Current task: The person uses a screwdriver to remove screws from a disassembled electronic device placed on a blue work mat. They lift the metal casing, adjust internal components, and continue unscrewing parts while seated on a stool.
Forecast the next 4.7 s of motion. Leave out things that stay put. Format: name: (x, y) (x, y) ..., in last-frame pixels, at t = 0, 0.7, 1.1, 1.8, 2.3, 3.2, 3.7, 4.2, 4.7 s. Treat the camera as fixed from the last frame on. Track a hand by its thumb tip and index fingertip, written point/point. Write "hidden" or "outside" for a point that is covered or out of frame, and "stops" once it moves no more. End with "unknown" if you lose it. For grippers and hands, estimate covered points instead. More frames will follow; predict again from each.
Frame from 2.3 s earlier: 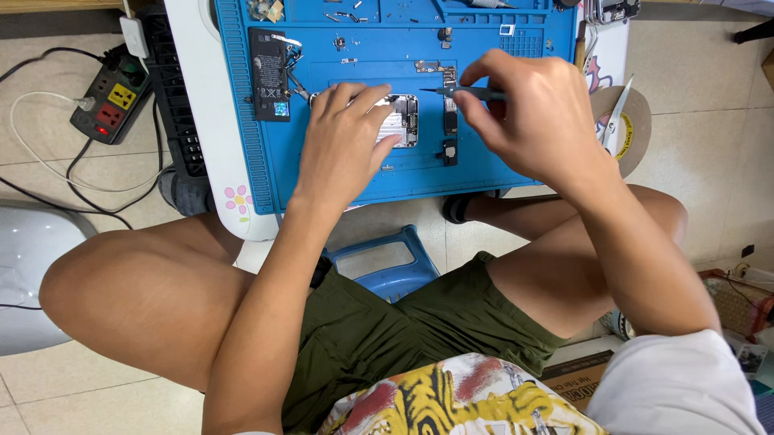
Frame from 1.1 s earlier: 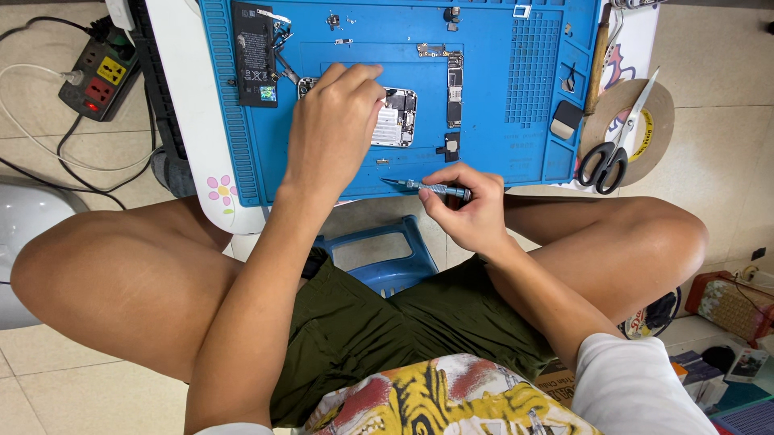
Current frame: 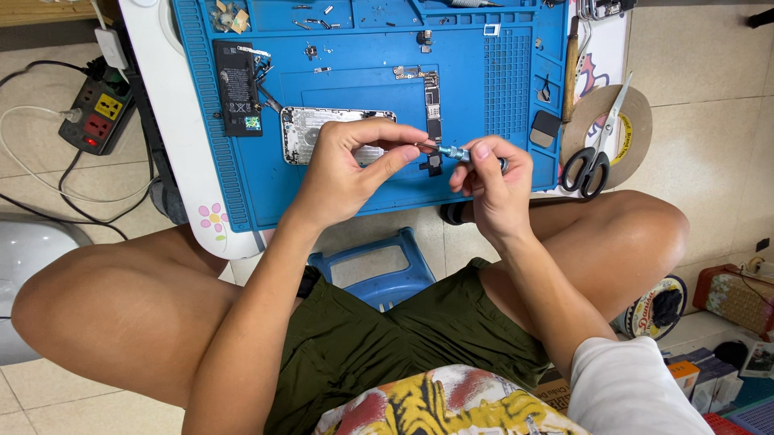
blue precision screwdriver: (467, 155) (477, 158) (477, 159) (481, 158) (479, 158) (474, 158) (481, 149) (470, 117) (425, 135)
left hand: (422, 149)/(432, 136) (409, 142)/(418, 141) (407, 142)/(417, 141) (419, 144)/(433, 138) (423, 148)/(434, 137) (419, 144)/(429, 135) (412, 140)/(417, 121) (379, 163)/(379, 130) (383, 162)/(383, 129)
right hand: (480, 144)/(461, 151) (482, 142)/(471, 153) (467, 149)/(466, 150) (476, 150)/(473, 148) (477, 150)/(473, 148) (470, 155)/(473, 149) (474, 150)/(481, 138) (466, 111)/(466, 106) (413, 135)/(418, 134)

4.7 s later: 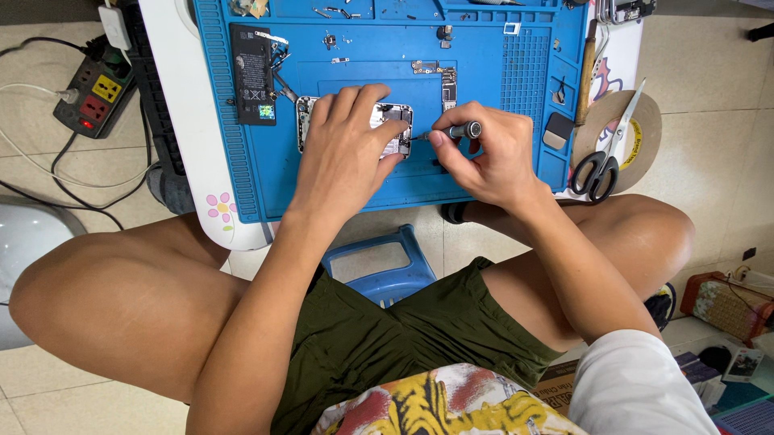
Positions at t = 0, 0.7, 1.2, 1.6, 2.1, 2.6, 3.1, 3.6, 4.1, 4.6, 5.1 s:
blue precision screwdriver: (447, 132) (445, 133) (438, 137) (430, 139) (430, 133) (431, 140) (434, 135) (432, 139) (427, 138) hidden hidden
right hand: (435, 131)/(440, 130) (429, 131)/(435, 132) (424, 134)/(430, 132) (414, 136)/(447, 133) (404, 130)/(457, 129) (417, 141)/(432, 120) (408, 138)/(449, 131) (413, 140)/(434, 122) (404, 138)/(447, 135) (400, 140)/(444, 135) (400, 139)/(451, 141)

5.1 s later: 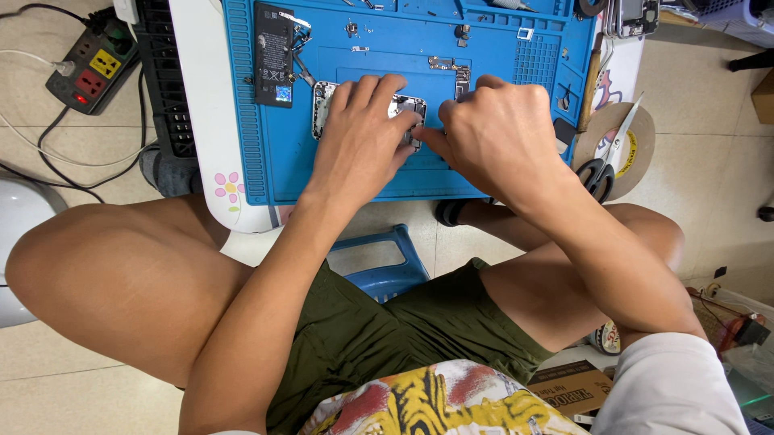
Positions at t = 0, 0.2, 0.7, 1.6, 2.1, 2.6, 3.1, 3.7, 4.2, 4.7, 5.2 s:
blue precision screwdriver: hidden hidden hidden hidden hidden hidden (510, 123) (523, 122) (508, 98) (462, 102) (533, 98)
silver metal phone casing: (369, 117) (368, 117) (369, 117) (369, 116) (370, 114) (370, 116) (374, 115) (376, 117) (381, 116) (382, 118) (468, 49)
left hand: (411, 144)/(409, 121) (411, 147)/(404, 123) (408, 144)/(409, 121) (409, 144)/(410, 119) (412, 142)/(406, 125) (411, 145)/(409, 118) (415, 152)/(419, 105) (415, 150)/(420, 115) (415, 154)/(434, 91) (407, 161)/(449, 85) (456, 111)/(426, 29)
right hand: (418, 130)/(469, 135) (434, 138)/(449, 121) (420, 135)/(472, 140) (420, 126)/(477, 142) (410, 113)/(455, 136) (421, 110)/(478, 134) (493, 125)/(511, 120) (506, 122)/(521, 119) (507, 106)/(506, 76) (436, 121)/(441, 113) (501, 95)/(497, 110)

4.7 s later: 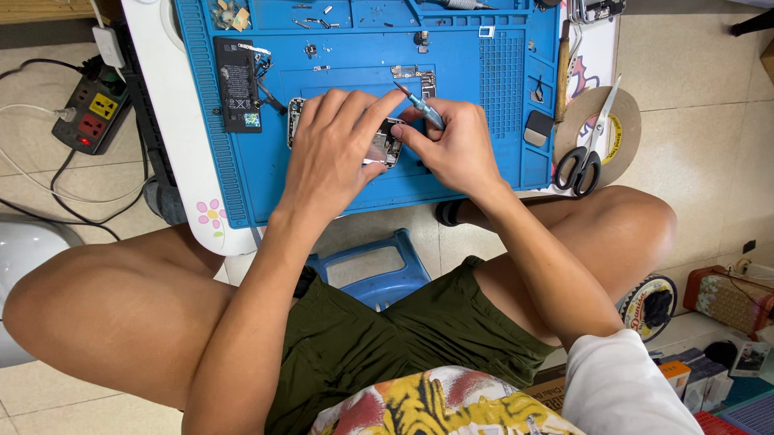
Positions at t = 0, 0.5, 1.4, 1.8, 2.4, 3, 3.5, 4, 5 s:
blue precision screwdriver: (423, 109) (483, 99) (378, 177) (376, 182) (375, 184) (447, 132) (429, 147) stops
silver metal phone casing: (346, 133) (414, 59) (323, 58) (332, 58) (338, 56) (415, 89) (409, 95) (402, 93) (392, 83)
left hand: (377, 171)/(400, 96) (401, 122)/(357, 49) (354, 96)/(335, 67) (357, 98)/(344, 62) (336, 84)/(349, 64) (395, 121)/(410, 98) (397, 135)/(408, 97) (396, 143)/(404, 98) (403, 145)/(398, 92)
right hand: (400, 129)/(404, 121) (451, 100)/(452, 114) (382, 179)/(359, 168) (386, 176)/(364, 172) (386, 179)/(374, 165) (428, 136)/(430, 143) (421, 155)/(419, 139) (412, 152)/(426, 143) (418, 142)/(425, 144)

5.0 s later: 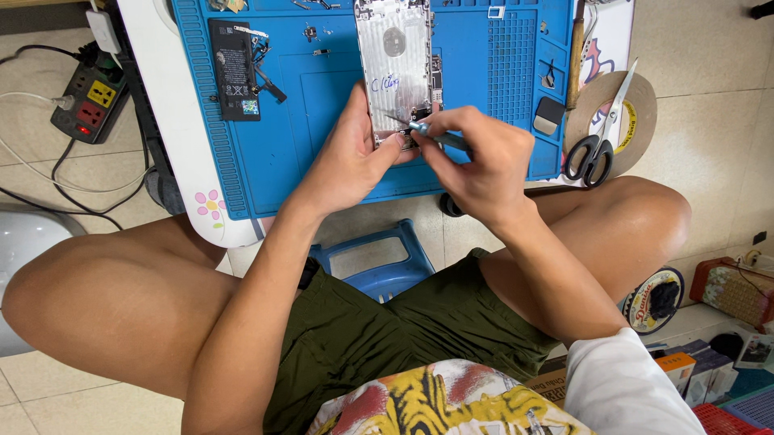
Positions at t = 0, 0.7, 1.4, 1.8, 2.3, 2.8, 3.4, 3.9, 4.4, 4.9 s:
blue precision screwdriver: (433, 133) (447, 112) (445, 119) (436, 114) (436, 123) (430, 109) (393, 92) (389, 88) (401, 92) (476, 91)
silver metal phone casing: (395, 70) (406, 73) (406, 80) (402, 70) (405, 78) (369, 81) (341, 116) stops
left hand: (407, 136)/(402, 79) (404, 139)/(406, 87) (405, 141)/(406, 89) (394, 131)/(381, 86) (393, 144)/(389, 106) (341, 99)/(271, 27) (299, 117)/(293, 82) (298, 120)/(292, 87) (348, 138)/(341, 130) (380, 146)/(384, 116)
right hand: (422, 132)/(431, 135) (414, 135)/(440, 145) (411, 142)/(446, 152) (403, 130)/(411, 131) (407, 136)/(428, 131) (416, 117)/(415, 102) (399, 106)/(373, 82) (388, 104)/(372, 74) (393, 104)/(390, 87) (468, 108)/(478, 79)

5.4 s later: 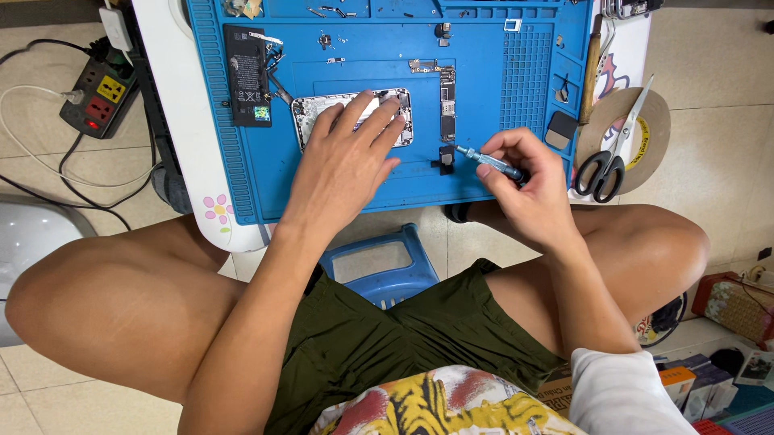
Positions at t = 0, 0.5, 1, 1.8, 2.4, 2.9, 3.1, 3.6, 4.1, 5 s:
blue precision screwdriver: (490, 161) (459, 170) (429, 187) (495, 139) (495, 136) (501, 139) (497, 143) (490, 144) (481, 149) (489, 151)
left hand: (397, 156)/(399, 123) (380, 142)/(399, 122) (371, 132)/(397, 118) (442, 153)/(447, 137) (436, 144)/(445, 133) (439, 143)/(444, 137) (442, 145)/(445, 133) (442, 144)/(446, 130) (437, 144)/(443, 131) (443, 147)/(452, 134)
right hand: (483, 163)/(486, 147) (448, 169)/(444, 162) (418, 188)/(420, 180) (504, 130)/(486, 135) (504, 128)/(486, 129) (511, 132)/(496, 130) (504, 138)/(492, 134) (502, 139)/(487, 135) (489, 147)/(476, 141) (497, 145)/(482, 144)

